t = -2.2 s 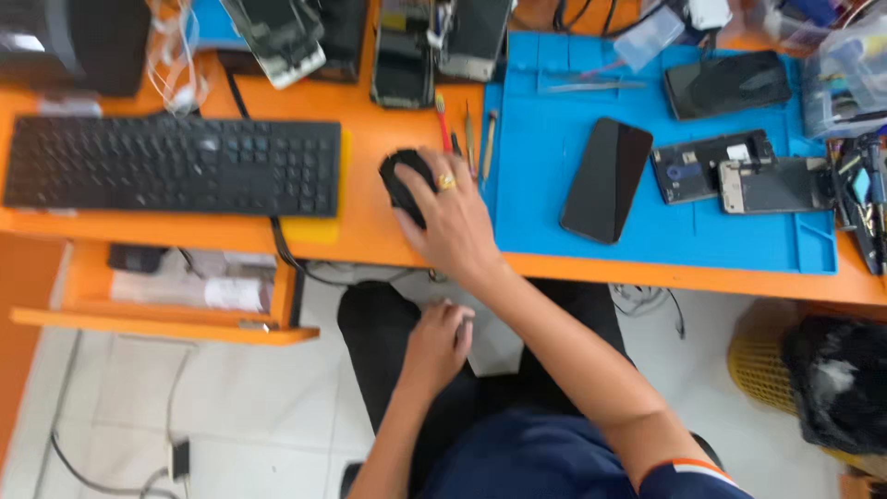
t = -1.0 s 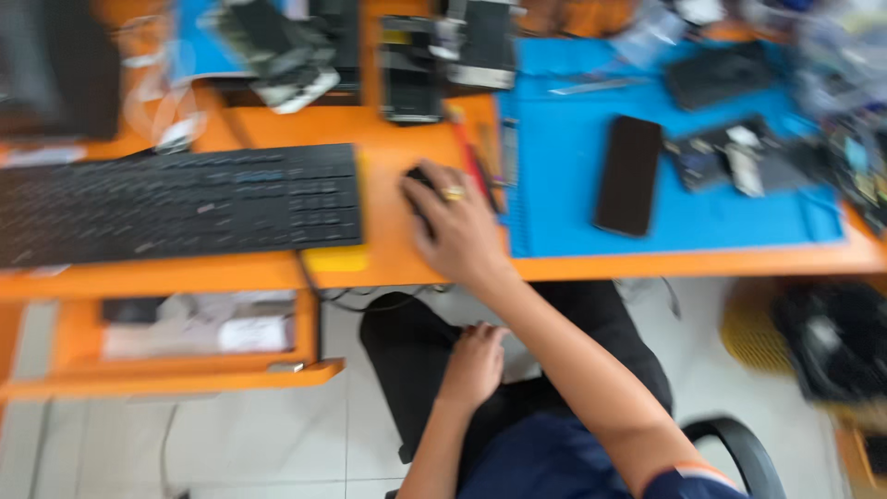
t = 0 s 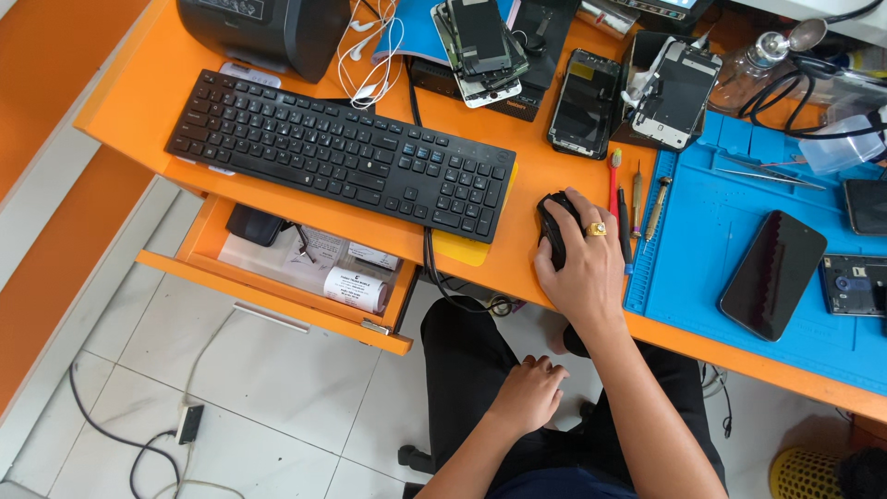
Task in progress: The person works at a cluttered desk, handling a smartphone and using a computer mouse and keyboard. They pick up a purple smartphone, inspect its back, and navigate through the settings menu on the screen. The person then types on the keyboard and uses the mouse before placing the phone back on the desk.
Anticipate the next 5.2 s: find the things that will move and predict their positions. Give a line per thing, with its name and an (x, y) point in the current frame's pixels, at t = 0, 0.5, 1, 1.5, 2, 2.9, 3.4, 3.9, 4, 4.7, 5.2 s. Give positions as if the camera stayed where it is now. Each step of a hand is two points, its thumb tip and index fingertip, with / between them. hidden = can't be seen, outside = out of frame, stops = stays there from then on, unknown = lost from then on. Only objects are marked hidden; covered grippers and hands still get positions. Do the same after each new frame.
orange desk drawer: (294, 273) (294, 273) (294, 273) (294, 273) (294, 273) (294, 273) (294, 273) (294, 273) (294, 273) (288, 311) (273, 314)
left hand: (558, 394)/(562, 383) (559, 396)/(563, 384) (560, 399)/(562, 384) (561, 403)/(563, 386) (562, 406)/(563, 387) (560, 408)/(554, 395) (559, 409)/(561, 391) (545, 405)/(569, 402) (497, 380)/(513, 372) (412, 296)/(405, 298) (444, 176)/(441, 163)

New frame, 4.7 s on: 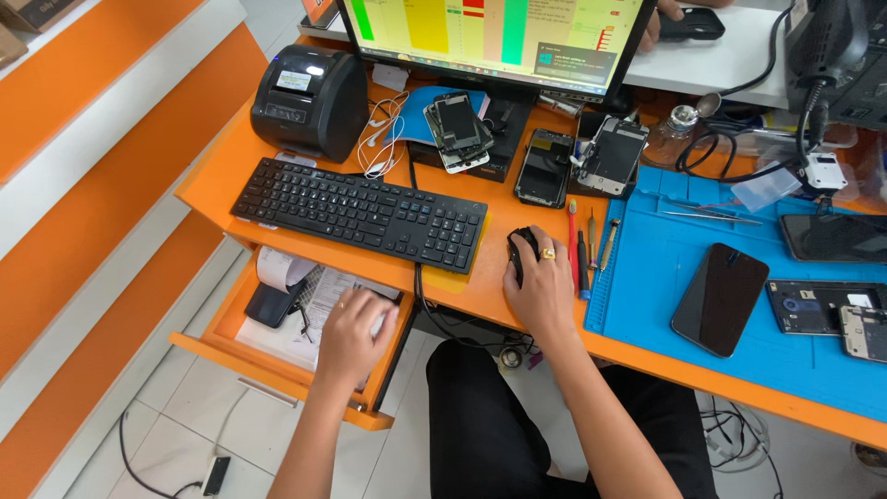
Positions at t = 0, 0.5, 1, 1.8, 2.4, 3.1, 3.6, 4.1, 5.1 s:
orange desk drawer: (302, 333) (284, 331) stops
left hand: (398, 316)/(392, 319) (421, 221)/(422, 213) (435, 236)/(437, 221) stops

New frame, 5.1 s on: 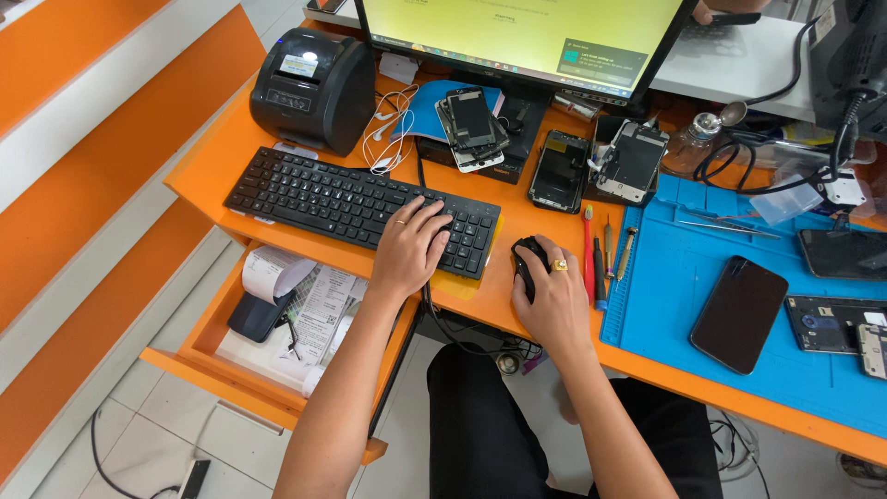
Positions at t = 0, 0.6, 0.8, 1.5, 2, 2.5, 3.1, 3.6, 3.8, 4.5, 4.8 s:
black computer mouse: (531, 268) (533, 265) (534, 266) (533, 270) (536, 267) (539, 270) (540, 270) (533, 281) (545, 282) stops
left hand: (449, 237)/(451, 223) (450, 237)/(451, 224) (450, 237)/(451, 224) (450, 238)/(451, 225) (452, 238)/(452, 225) (453, 237)/(453, 224) (453, 238)/(453, 224) (334, 216)/(345, 208) (272, 206)/(284, 195) stops
right hand: (523, 281)/(519, 255) (524, 281)/(519, 255) (523, 282)/(520, 255) (522, 282)/(519, 256) (526, 281)/(524, 254) (529, 284)/(525, 257) (529, 284)/(526, 258) (512, 281)/(514, 259) (418, 264)/(420, 242) (313, 227)/(315, 214) (312, 225)/(339, 210)

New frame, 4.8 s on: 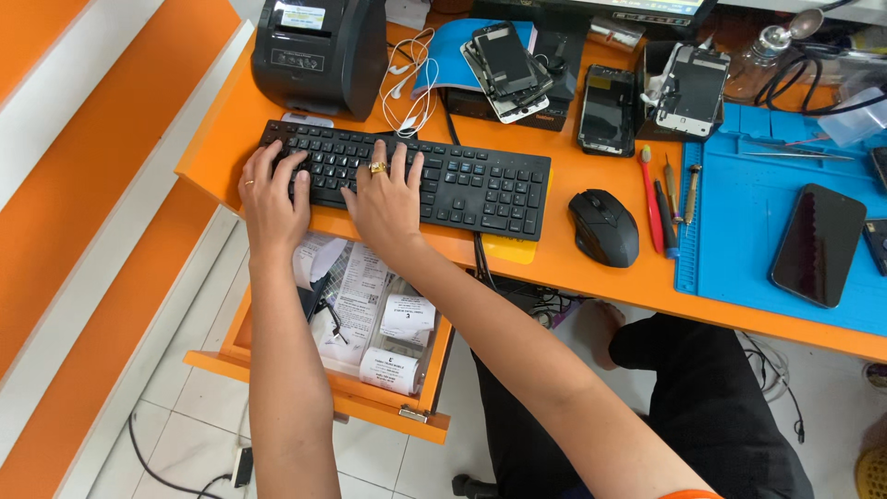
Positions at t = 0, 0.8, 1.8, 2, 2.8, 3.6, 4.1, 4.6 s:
right hand: (343, 194)/(368, 173) (345, 199)/(350, 181) (352, 197)/(371, 176) (355, 205)/(361, 190) (387, 216)/(398, 186) (579, 239)/(573, 209) (583, 236)/(578, 206) (586, 234)/(581, 204)

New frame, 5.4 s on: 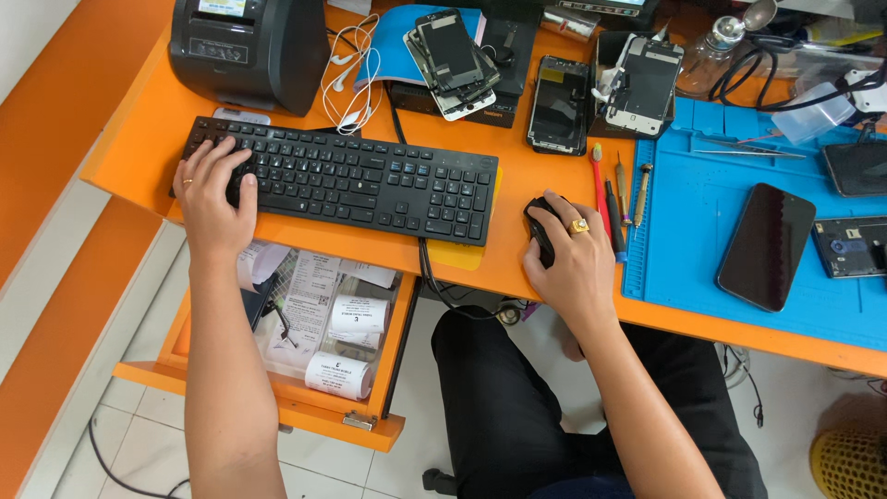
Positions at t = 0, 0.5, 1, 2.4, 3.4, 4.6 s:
purple smartphone with black screen: (766, 247) (766, 247) (766, 247) (766, 247) (807, 241) (766, 238)
orange desk drawer: (286, 337) (286, 337) (286, 337) (364, 317) (307, 298) (307, 298)
left hand: (252, 181)/(251, 158) (252, 181)/(252, 159) (252, 182)/(251, 161) (418, 361)/(412, 336) (854, 311)/(786, 217) outside
right hand: (538, 246)/(531, 218) (534, 250)/(527, 221) (533, 252)/(524, 224) (823, 341)/(813, 333) outside/(857, 175) (721, 228)/(834, 173)

